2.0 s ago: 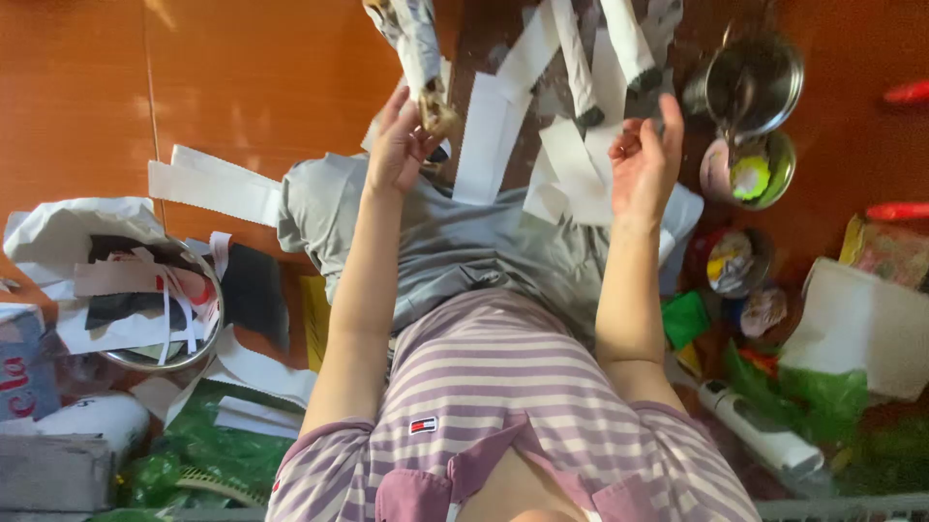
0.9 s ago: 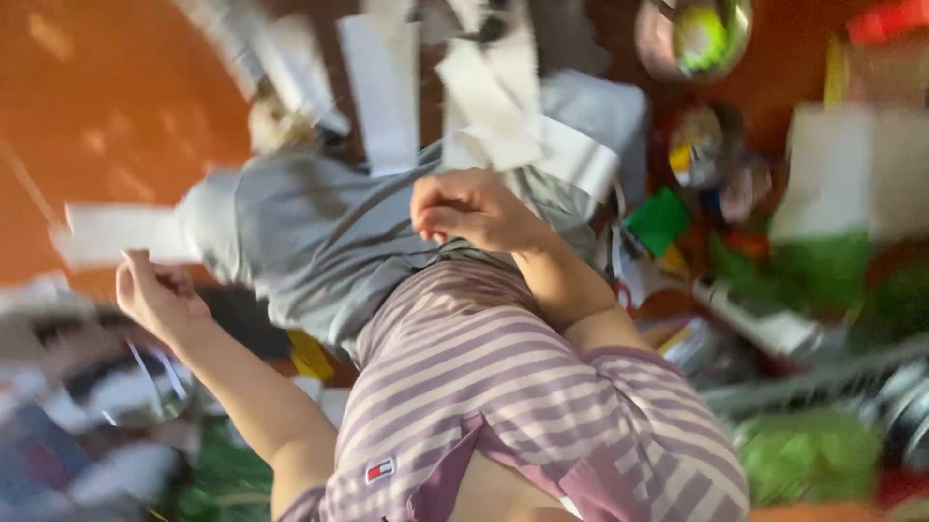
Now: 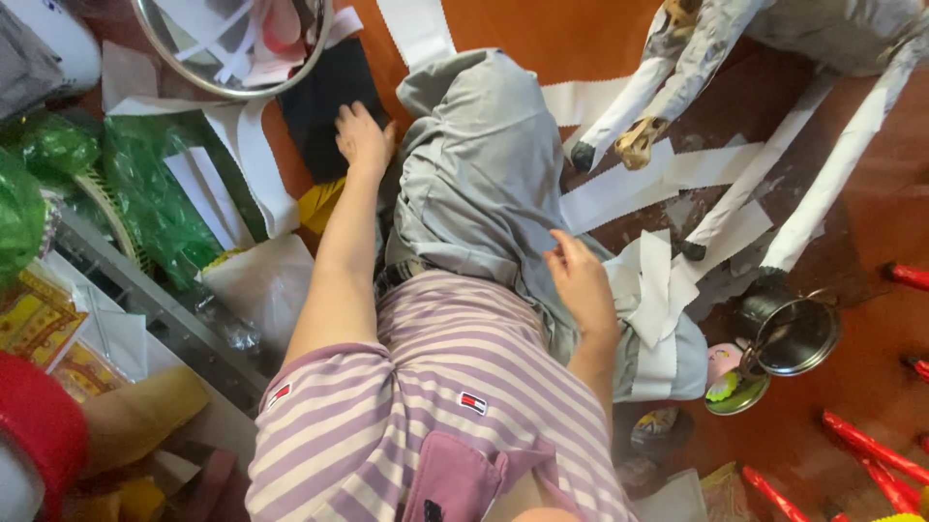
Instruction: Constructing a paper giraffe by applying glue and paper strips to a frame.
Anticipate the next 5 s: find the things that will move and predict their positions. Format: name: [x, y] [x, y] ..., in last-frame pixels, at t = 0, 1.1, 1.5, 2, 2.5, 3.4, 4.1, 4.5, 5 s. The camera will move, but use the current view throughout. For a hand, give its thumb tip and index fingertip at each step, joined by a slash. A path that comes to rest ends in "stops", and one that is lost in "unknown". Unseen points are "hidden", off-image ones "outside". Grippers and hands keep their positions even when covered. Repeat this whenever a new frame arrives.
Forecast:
black paper sheet: [328, 104] [634, 199] [650, 176] [652, 189] [672, 223] [637, 245] [633, 228] [727, 317] outside
yellow and white joss paper: outside outside outside outside outside outside [527, 510] outside [716, 358]
left hand: [391, 121]/[362, 109] [572, 197]/[566, 217] [603, 134]/[617, 134] [604, 182]/[610, 177] [612, 199]/[626, 178] [601, 199]/[586, 193] [591, 190]/[588, 186] [634, 259]/[663, 238] [671, 301]/[672, 292]
right hand: [548, 252]/[555, 231] [631, 210]/[615, 207] [682, 198]/[664, 177] [671, 199]/[718, 183] [709, 341]/[743, 334] [528, 470]/[529, 468] [496, 494]/[494, 490] [667, 471]/[672, 471] [699, 363]/[690, 355]

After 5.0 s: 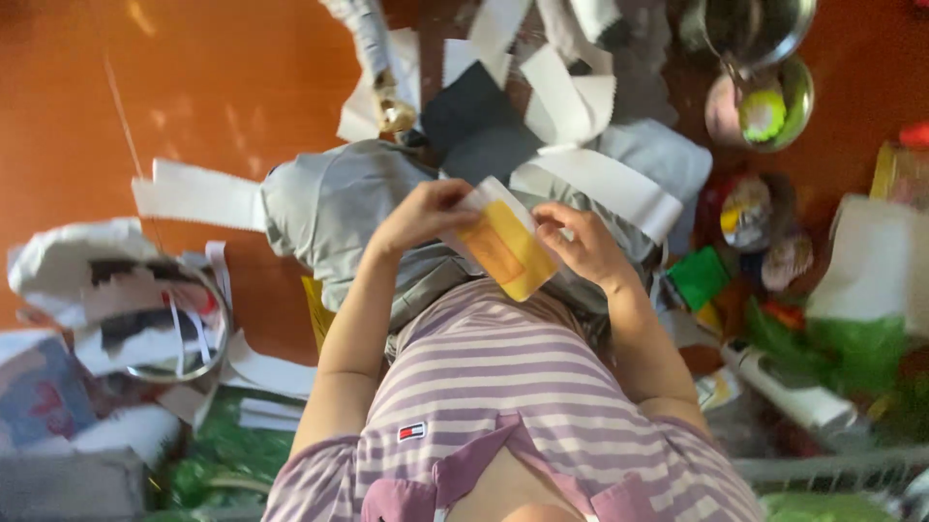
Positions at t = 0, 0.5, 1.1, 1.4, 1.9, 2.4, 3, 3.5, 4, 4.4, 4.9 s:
paper-covered bamboo giraffe frame: [363, 26] [363, 26] [363, 26] [363, 26] outside outside outside outside outside outside outside
black paper sheet: [479, 126] [479, 126] [479, 126] [479, 126] [479, 126] [479, 126] [479, 126] [479, 126] [479, 126] [479, 126] [394, 158]
yellow and white joss paper: [502, 242] [429, 173] [396, 65] [393, 67] [406, 63] [341, 61] [344, 103] [344, 68] [336, 78] stops
left hand: [474, 219]/[474, 207] [367, 187]/[367, 167] [365, 67]/[328, 40] [371, 73]/[318, 37] [343, 78]/[324, 52] [328, 69]/[339, 69] [343, 113]/[339, 94] [364, 73]/[332, 36] [375, 89]/[323, 77] [382, 103]/[318, 78] [380, 105]/[338, 83]
right hand: [540, 228]/[535, 227] [467, 98]/[470, 105] [438, 23]/[444, 27] [430, 34]/[442, 4] [318, 55]/[312, 11] [334, 67]/[336, 70] [335, 76]/[329, 46] [356, 35]/[335, 49] [328, 33]/[331, 63] [330, 16]/[332, 44] [442, 153]/[447, 119]

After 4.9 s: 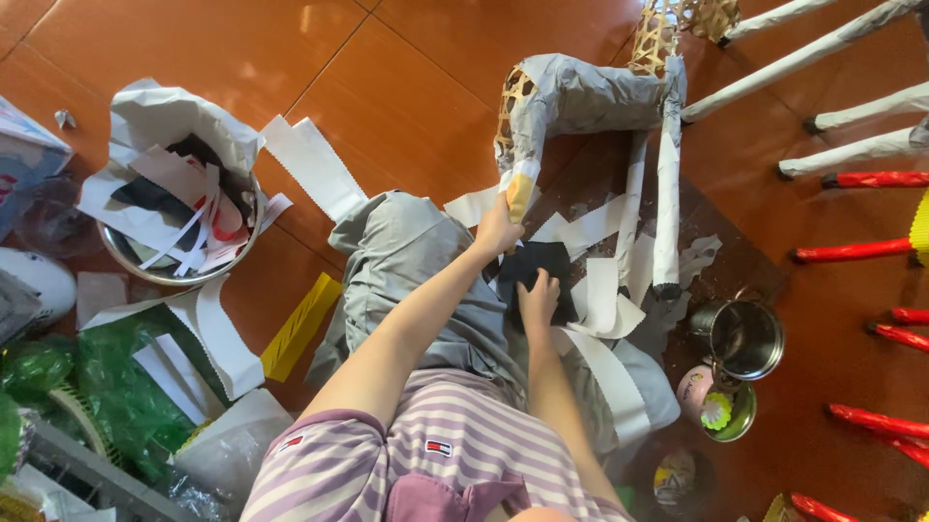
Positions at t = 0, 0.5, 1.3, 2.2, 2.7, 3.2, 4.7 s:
paper-covered bamboo giraffe frame: [595, 96] [592, 95] [532, 173] [543, 168] [542, 172] [542, 172] [534, 169]
black paper sheet: [534, 273] [541, 273] [602, 270] [607, 264] [656, 259] [610, 254] [655, 233]
yellow and white joss paper: [520, 191] [520, 190] [528, 191] [538, 198] [532, 208] [532, 208] [526, 193]
left hand: [520, 225]/[509, 189] [527, 225]/[511, 192] [523, 225]/[521, 189] [542, 228]/[512, 181] [517, 202]/[498, 174] [457, 229]/[494, 239] [514, 212]/[510, 210]
right hand: [517, 283]/[539, 268] [518, 284]/[540, 266] [562, 291]/[600, 280] [516, 265]/[515, 249] [540, 236]/[527, 225] [532, 236]/[519, 224] [527, 225]/[535, 219]

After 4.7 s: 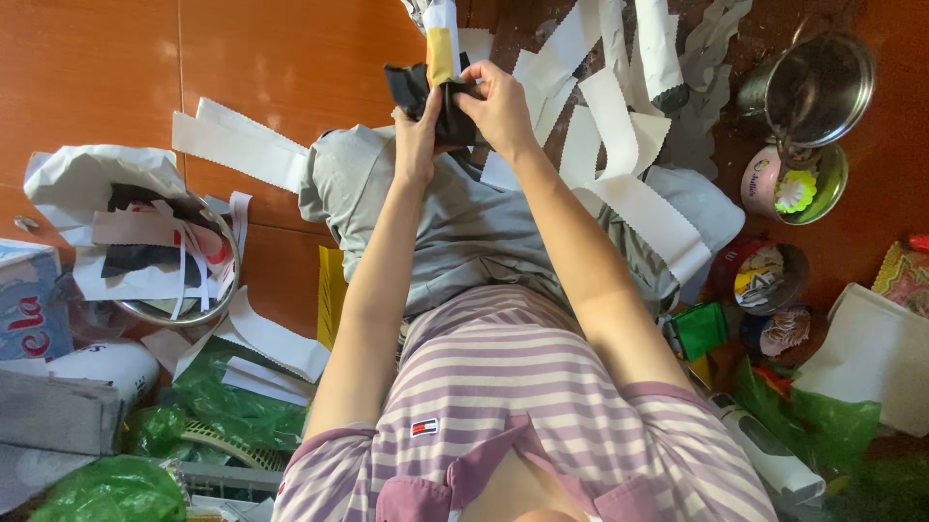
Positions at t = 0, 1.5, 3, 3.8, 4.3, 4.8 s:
paper-covered bamboo giraffe frame: [436, 13] outside [377, 11] [432, 0] outside outside
black paper sheet: [436, 106] [466, 127] [441, 125] [440, 122] [455, 133] [464, 140]
yellow and white joss paper: [440, 52] [428, 63] [414, 33] [424, 45] [444, 56] [452, 62]
long white paper strip: [613, 123] [613, 123] [613, 123] [597, 97] [688, 123] [688, 143]
left hand: [435, 87]/[435, 83] [459, 97]/[434, 77] [409, 63]/[455, 65] [452, 86]/[445, 89] [468, 96]/[458, 96] [473, 100]/[468, 99]
right hand: [456, 95]/[462, 82] [471, 172]/[461, 153] [392, 34]/outside [599, 105]/[617, 80] [763, 86]/[771, 88] [801, 76]/[806, 63]

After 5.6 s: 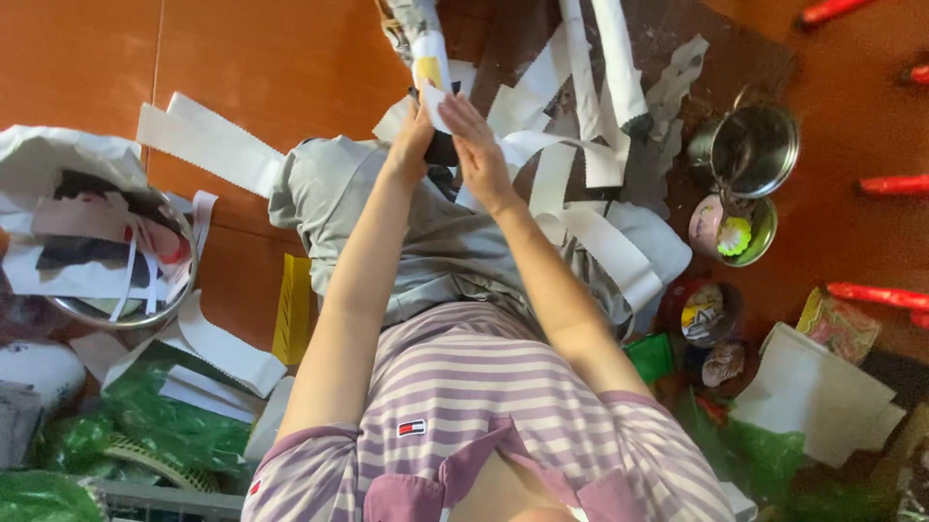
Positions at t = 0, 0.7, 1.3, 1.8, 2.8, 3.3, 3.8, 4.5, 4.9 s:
paper-covered bamboo giraffe frame: [414, 20] outside outside outside outside outside [351, 23] [401, 20] [394, 13]
black paper sheet: [441, 148] [432, 161] [432, 161] [432, 161] [439, 168] [432, 177] hidden hidden [438, 183]
yellow and white joss paper: [428, 67] [420, 84] [420, 84] [420, 84] [420, 84] [410, 94] [425, 77] [430, 97] [427, 98]
long white paper strip: [530, 144] [444, 123] [462, 121] [453, 135] [449, 137] [473, 122] [472, 120] [526, 166] [346, 112]
left hand: [428, 86]/[437, 86] [400, 122]/[408, 120] [393, 133]/[403, 137] [405, 153]/[390, 129] [416, 129]/[441, 133] [440, 142]/[440, 137] [447, 134]/[443, 118] [420, 146]/[398, 123] [320, 95]/[257, 65]
right hand: [449, 134]/[436, 108] [465, 130]/[461, 118] [464, 129]/[460, 123] [464, 136]/[460, 130] [462, 134]/[464, 130] [519, 116]/[542, 92] [434, 127]/[441, 102] [418, 120]/[411, 124] [410, 114]/[420, 107]

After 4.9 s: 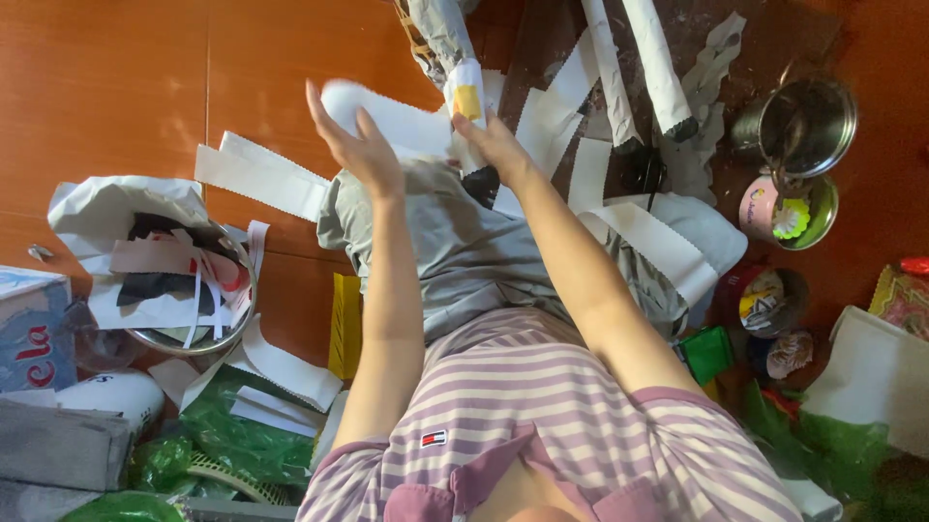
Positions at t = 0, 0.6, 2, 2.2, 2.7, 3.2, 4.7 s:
paper-covered bamboo giraffe frame: [443, 23] outside outside outside outside outside outside
black paper sheet: [480, 184] [475, 190] [475, 190] [475, 190] [454, 181] [449, 171] [493, 173]
long white paper strip: [392, 123] [488, 116] [437, 123] [366, 79] [511, 69] [434, 76] [498, 35]
left hand: [364, 107]/[304, 83] [475, 123]/[449, 91] [450, 134]/[398, 102] [345, 62]/[277, 30] [439, 90]/[401, 51] [451, 93]/[431, 67] [498, 70]/[508, 66]
right hand: [451, 117]/[459, 108] [506, 110]/[502, 123] [457, 117]/[449, 113] [437, 103]/[460, 67] [471, 84]/[465, 80] [447, 75]/[445, 73] [534, 43]/[520, 39]

